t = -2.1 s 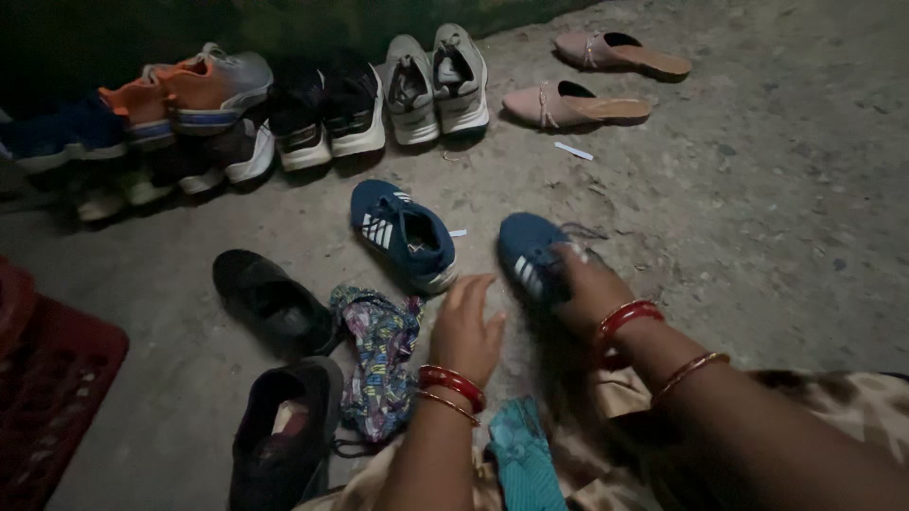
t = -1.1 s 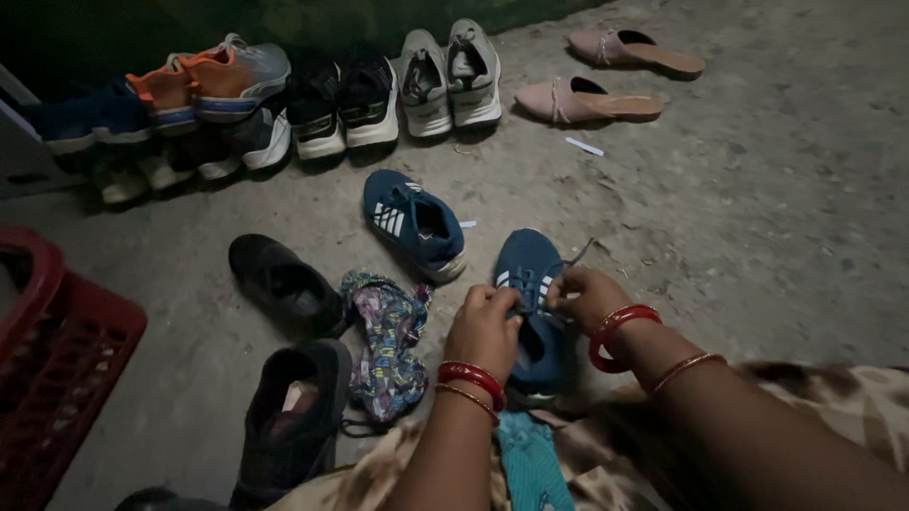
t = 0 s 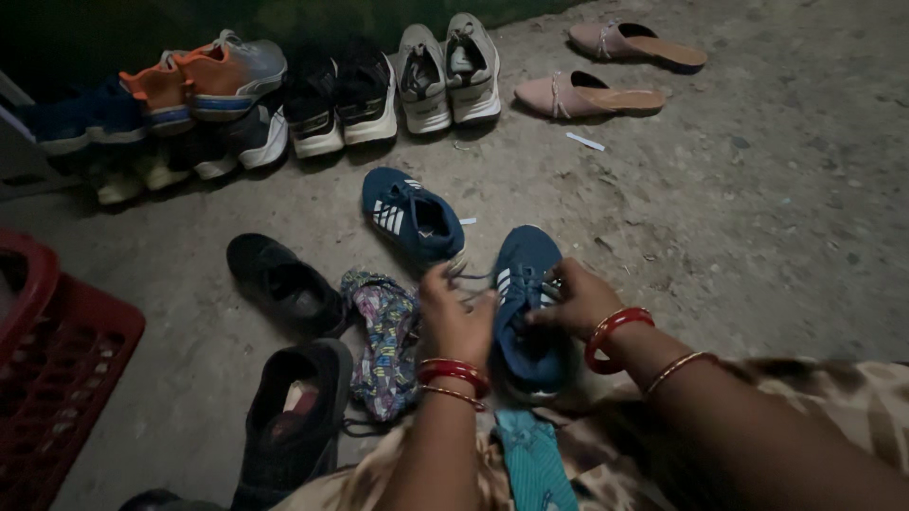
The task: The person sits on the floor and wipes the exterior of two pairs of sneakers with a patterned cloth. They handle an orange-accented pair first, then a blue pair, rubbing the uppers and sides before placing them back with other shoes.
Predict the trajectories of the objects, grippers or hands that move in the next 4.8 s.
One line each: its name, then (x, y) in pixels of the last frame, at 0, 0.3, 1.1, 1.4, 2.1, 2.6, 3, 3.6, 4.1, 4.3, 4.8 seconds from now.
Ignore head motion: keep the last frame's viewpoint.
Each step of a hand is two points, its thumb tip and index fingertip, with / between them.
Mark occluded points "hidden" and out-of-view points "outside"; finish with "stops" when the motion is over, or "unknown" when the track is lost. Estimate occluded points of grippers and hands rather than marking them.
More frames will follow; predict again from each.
blue sneaker with white stripes: (531, 309) (530, 308) (525, 304) (529, 304) (513, 299) (519, 297) (531, 276) (551, 317) (465, 302) (521, 290) (459, 301)
multicolored patterned cloth: (384, 342) (384, 342) (384, 342) (384, 342) (358, 308) (432, 347) (447, 322) (491, 283) (537, 255) (488, 271) (529, 247)
left hand: (489, 296)/(454, 268) (511, 323)/(487, 257) (497, 317)/(475, 244) (485, 312)/(511, 293) (437, 338)/(418, 289) (443, 344)/(432, 323) (427, 301)/(407, 276) (532, 308)/(524, 260) (565, 305)/(564, 262) (502, 294)/(501, 257) (557, 298)/(546, 235)
right hand: (531, 319)/(552, 279) (540, 333)/(552, 268) (558, 293)/(546, 254) (556, 283)/(525, 251) (543, 324)/(523, 307) (540, 326)/(546, 277) (568, 305)/(557, 276) (540, 276)/(543, 259) (538, 274)/(544, 240) (550, 274)/(556, 252) (553, 258)/(557, 255)

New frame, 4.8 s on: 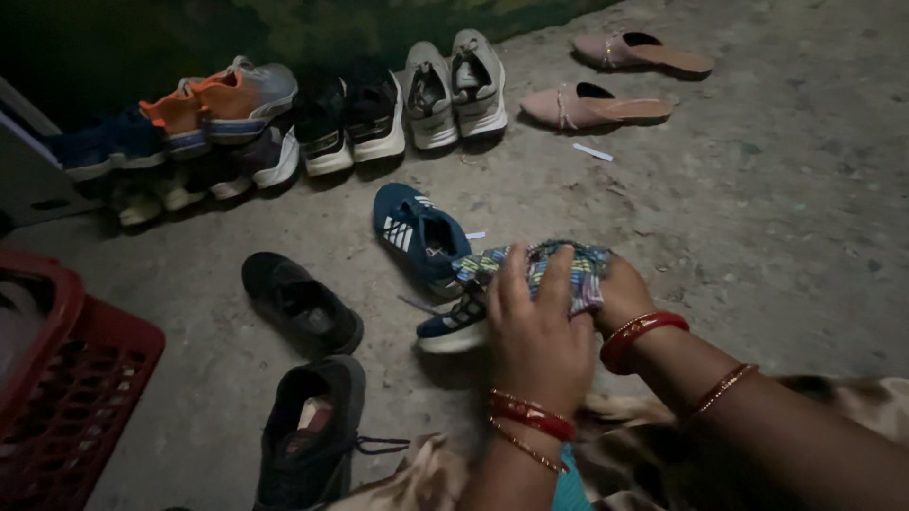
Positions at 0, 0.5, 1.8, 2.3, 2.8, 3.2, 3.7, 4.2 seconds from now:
blue sneaker with white stripes: (473, 321) (485, 300) (525, 309) (536, 299) (525, 315) (559, 302) (564, 322) (526, 323)
multicolored patterned cloth: (540, 273) (449, 339) (504, 343) (511, 323) (479, 373) (543, 262) (538, 282) (484, 367)
left hand: (569, 319)/(557, 258) (423, 316)/(404, 287) (482, 248)/(471, 235) (502, 282)/(488, 252) (429, 315)/(413, 301) (538, 313)/(535, 254) (531, 347)/(523, 280) (465, 345)/(440, 296)
right hand: (565, 277)/(569, 274) (520, 306)/(530, 272) (531, 347)/(504, 267) (540, 334)/(517, 269) (569, 301)/(544, 255) (560, 321)/(546, 259) (562, 313)/(560, 238) (562, 328)/(543, 240)

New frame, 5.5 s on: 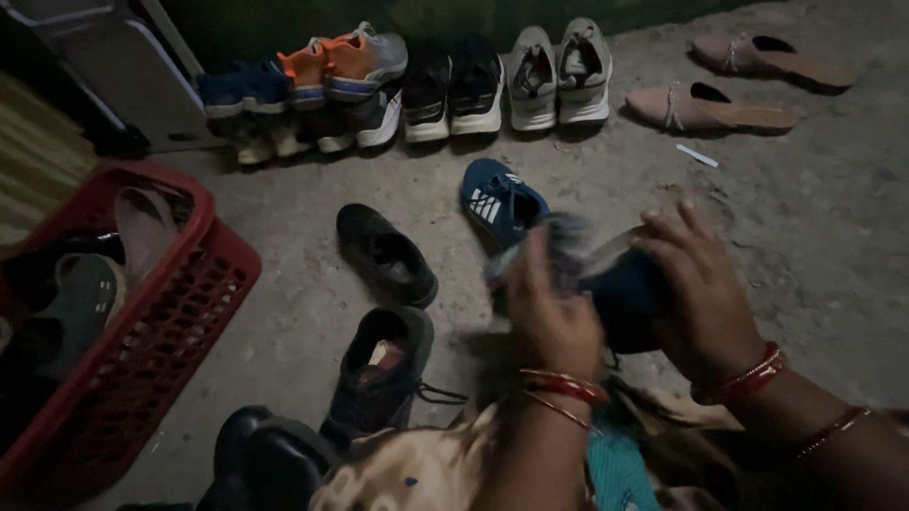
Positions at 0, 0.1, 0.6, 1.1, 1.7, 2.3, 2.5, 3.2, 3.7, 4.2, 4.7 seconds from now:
blue sneaker with white stripes: (618, 298) (543, 316) (613, 308) (613, 309) (615, 299) (599, 309) (602, 310) (603, 317) (603, 310) (601, 319) (623, 343)
multicolored patterned cloth: (547, 253) (640, 259) (546, 295) (544, 301) (522, 280) (474, 320) stops
left hand: (570, 301)/(542, 237) (631, 331)/(642, 245) (569, 327)/(544, 285) (555, 340)/(531, 322) (511, 316)/(501, 281) (555, 314)/(554, 304) (562, 320)/(557, 303) (585, 305)/(591, 285) (585, 302)/(584, 289) (599, 317)/(602, 310) (603, 311)/(609, 303)
right hand: (661, 307)/(642, 251) (647, 302)/(650, 248) (667, 306)/(650, 252) (685, 304)/(672, 248) (706, 291)/(695, 272) (644, 342)/(654, 358) (645, 325)/(650, 313) (612, 321)/(619, 283) (614, 314)/(617, 308) (621, 272)/(612, 275) (636, 308)/(628, 300)

